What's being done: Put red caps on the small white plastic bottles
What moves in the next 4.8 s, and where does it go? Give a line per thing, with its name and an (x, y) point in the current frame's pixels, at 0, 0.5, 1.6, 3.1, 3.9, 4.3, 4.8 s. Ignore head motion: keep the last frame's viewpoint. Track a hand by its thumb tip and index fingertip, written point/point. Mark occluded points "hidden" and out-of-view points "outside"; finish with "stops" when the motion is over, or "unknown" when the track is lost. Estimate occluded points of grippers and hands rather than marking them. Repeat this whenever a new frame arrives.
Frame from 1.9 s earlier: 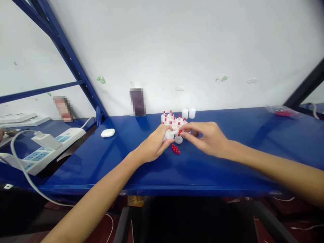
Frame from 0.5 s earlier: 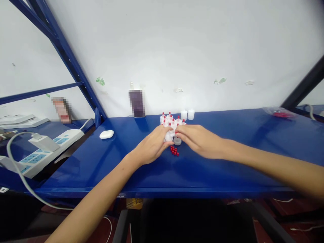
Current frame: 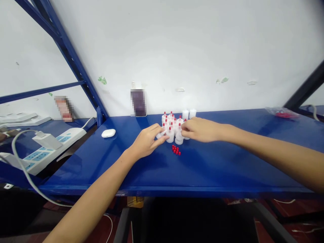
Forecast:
stack of white plastic nozzle tops: (193, 114) (193, 114) (174, 124) (161, 136) (169, 146) (169, 149) (170, 140)
small red cap: hidden hidden hidden (178, 151) (184, 144) (182, 147) (180, 135)
left hand: (168, 138)/(165, 137) (165, 138)/(166, 132) (167, 136)/(167, 122) (166, 140)/(166, 131) (170, 152)/(172, 146) (176, 156)/(174, 148) (175, 147)/(174, 137)
right hand: (183, 133)/(192, 136) (192, 113)/(192, 114) (170, 132)/(173, 118) (182, 156)/(182, 157) (184, 146)/(183, 145) (185, 147)/(186, 149) (182, 138)/(186, 144)

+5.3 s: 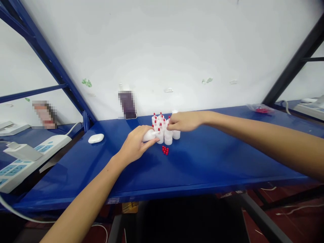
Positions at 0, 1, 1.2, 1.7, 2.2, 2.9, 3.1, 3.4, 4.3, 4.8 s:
stack of white plastic nozzle tops: (149, 136) (156, 144) (155, 145) (156, 148) (156, 148) (159, 149) (156, 145) (149, 139) (149, 140) (152, 143)
small red cap: hidden hidden hidden hidden (170, 144) (168, 146) (178, 138) (178, 135) (169, 134) (169, 134)
left hand: (159, 140)/(155, 133) (164, 151)/(161, 146) (164, 152)/(161, 146) (166, 155)/(159, 150) (167, 153)/(161, 150) (169, 156)/(161, 151) (166, 151)/(159, 144) (156, 140)/(153, 139) (154, 132)/(153, 142) (157, 145)/(158, 149)
right hand: (170, 129)/(178, 132) (176, 150)/(173, 149) (173, 151)/(168, 150) (175, 149)/(180, 153) (173, 148)/(169, 147) (170, 148)/(173, 154) (178, 139)/(184, 146) (178, 139)/(185, 143) (176, 143)/(179, 144) (172, 154)/(170, 155)

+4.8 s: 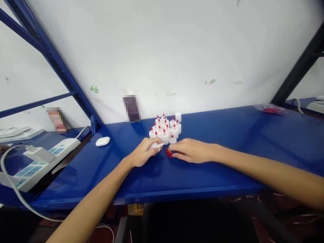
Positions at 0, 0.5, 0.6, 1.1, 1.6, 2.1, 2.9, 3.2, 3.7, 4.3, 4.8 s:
stack of white plastic nozzle tops: (155, 145) (158, 144) (159, 145) (162, 149) (147, 138) (148, 137) (153, 135) (155, 137) (156, 137) (159, 142) (163, 141)
small red cap: hidden (173, 139) (172, 140) (171, 145) (176, 126) (172, 130) (172, 134) (172, 134) (172, 134) hidden hidden
small red cap: hidden hidden hidden hidden hidden hidden hidden hidden (171, 152) (169, 140) (170, 140)
left hand: (161, 148)/(161, 151) (165, 147)/(163, 147) (165, 148)/(164, 147) (168, 154)/(164, 153) (154, 133)/(156, 137) (146, 131)/(149, 140) (161, 139)/(159, 128) (163, 141)/(160, 132) (161, 142)/(160, 133) (164, 148)/(164, 141) (168, 147)/(167, 140)
right hand: (175, 156)/(173, 158) (175, 144)/(173, 143) (174, 143)/(172, 142) (173, 148)/(173, 152) (176, 129)/(183, 136) (173, 133)/(182, 136) (175, 153)/(170, 153) (174, 153)/(171, 154) (175, 155)/(174, 155) (171, 141)/(169, 140) (171, 141)/(169, 144)

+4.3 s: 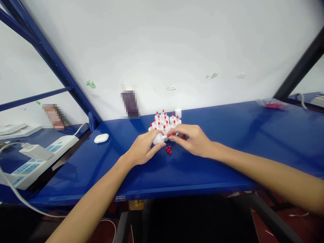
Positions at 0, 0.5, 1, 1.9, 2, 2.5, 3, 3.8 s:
stack of white plastic nozzle tops: (159, 138) (163, 137) (151, 132) (150, 133) (152, 134) (155, 136) (157, 136) (157, 136)
stack of white plastic nozzle tops: (178, 113) (178, 113) (178, 113) (178, 113) (178, 113) (179, 111) (183, 107) (186, 103)
small red cap: (169, 136) (170, 136) (176, 121) (172, 125) stops
left hand: (164, 144)/(164, 137) (168, 143)/(167, 137) (159, 136)/(156, 126) (158, 135)/(156, 129) (158, 135)/(157, 129) (161, 139)/(160, 132) (163, 140)/(163, 132) (166, 142)/(163, 128)
right hand: (171, 137)/(169, 136) (171, 137)/(169, 140) (176, 124)/(184, 130) (173, 127)/(180, 133) (174, 125)/(180, 133) (181, 115)/(180, 105) (182, 112)/(182, 107) (182, 113)/(182, 105)

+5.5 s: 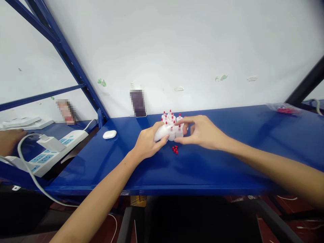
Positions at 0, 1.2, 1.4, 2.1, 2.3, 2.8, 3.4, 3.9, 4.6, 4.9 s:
stack of white plastic nozzle tops: (162, 132) (159, 131) (157, 131) (161, 135) (163, 138) (164, 139) (166, 142) (156, 130) (161, 133) (160, 135)
small red cap: hidden (148, 178) (154, 168) (178, 126) (177, 132) (176, 134) (181, 137) (195, 125) (188, 130) (188, 130)
white plastic nozzle top: hidden hidden hidden hidden hidden hidden hidden (194, 131) (188, 135) (188, 135)
left hand: (168, 136)/(165, 126) (164, 134)/(162, 126) (162, 132)/(159, 125) (167, 139)/(166, 129) (168, 142)/(168, 134) (171, 144)/(171, 140) (174, 147)/(175, 143) (164, 130)/(163, 130) (169, 134)/(166, 135) (169, 135)/(163, 139)
right hand: (174, 141)/(174, 129) (167, 174)/(160, 170) (149, 182)/(143, 181) (181, 128)/(176, 126) (178, 136)/(176, 135) (176, 135)/(176, 137) (182, 141)/(187, 146) (194, 127)/(206, 130) (184, 146)/(182, 146) (179, 146)/(177, 149)

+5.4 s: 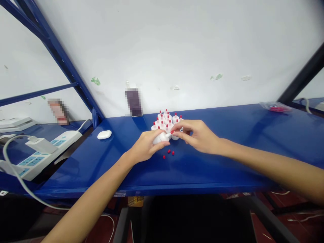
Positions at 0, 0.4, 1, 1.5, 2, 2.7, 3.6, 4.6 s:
stack of white plastic nozzle tops: (161, 138) (161, 142) (159, 137) (157, 133) (159, 136) (161, 139) (161, 139) (161, 135)
small red cap: (173, 132) (171, 139) (186, 127) (186, 125) (183, 126) hidden hidden hidden
small red cap: (173, 153) (173, 153) (173, 153) (173, 153) (173, 153) (176, 138) (172, 136) (186, 122)
left hand: (169, 143)/(166, 138) (165, 145)/(166, 140) (165, 140)/(168, 130) (166, 139)/(163, 126) (166, 141)/(164, 134) (169, 144)/(166, 137) (169, 143)/(167, 137) (163, 142)/(167, 128)
right hand: (175, 134)/(172, 134) (175, 140)/(174, 142) (187, 126)/(195, 133) (187, 127)/(196, 128) (183, 124)/(191, 129) (178, 142)/(178, 144) (174, 136)/(178, 141) (185, 123)/(194, 123)

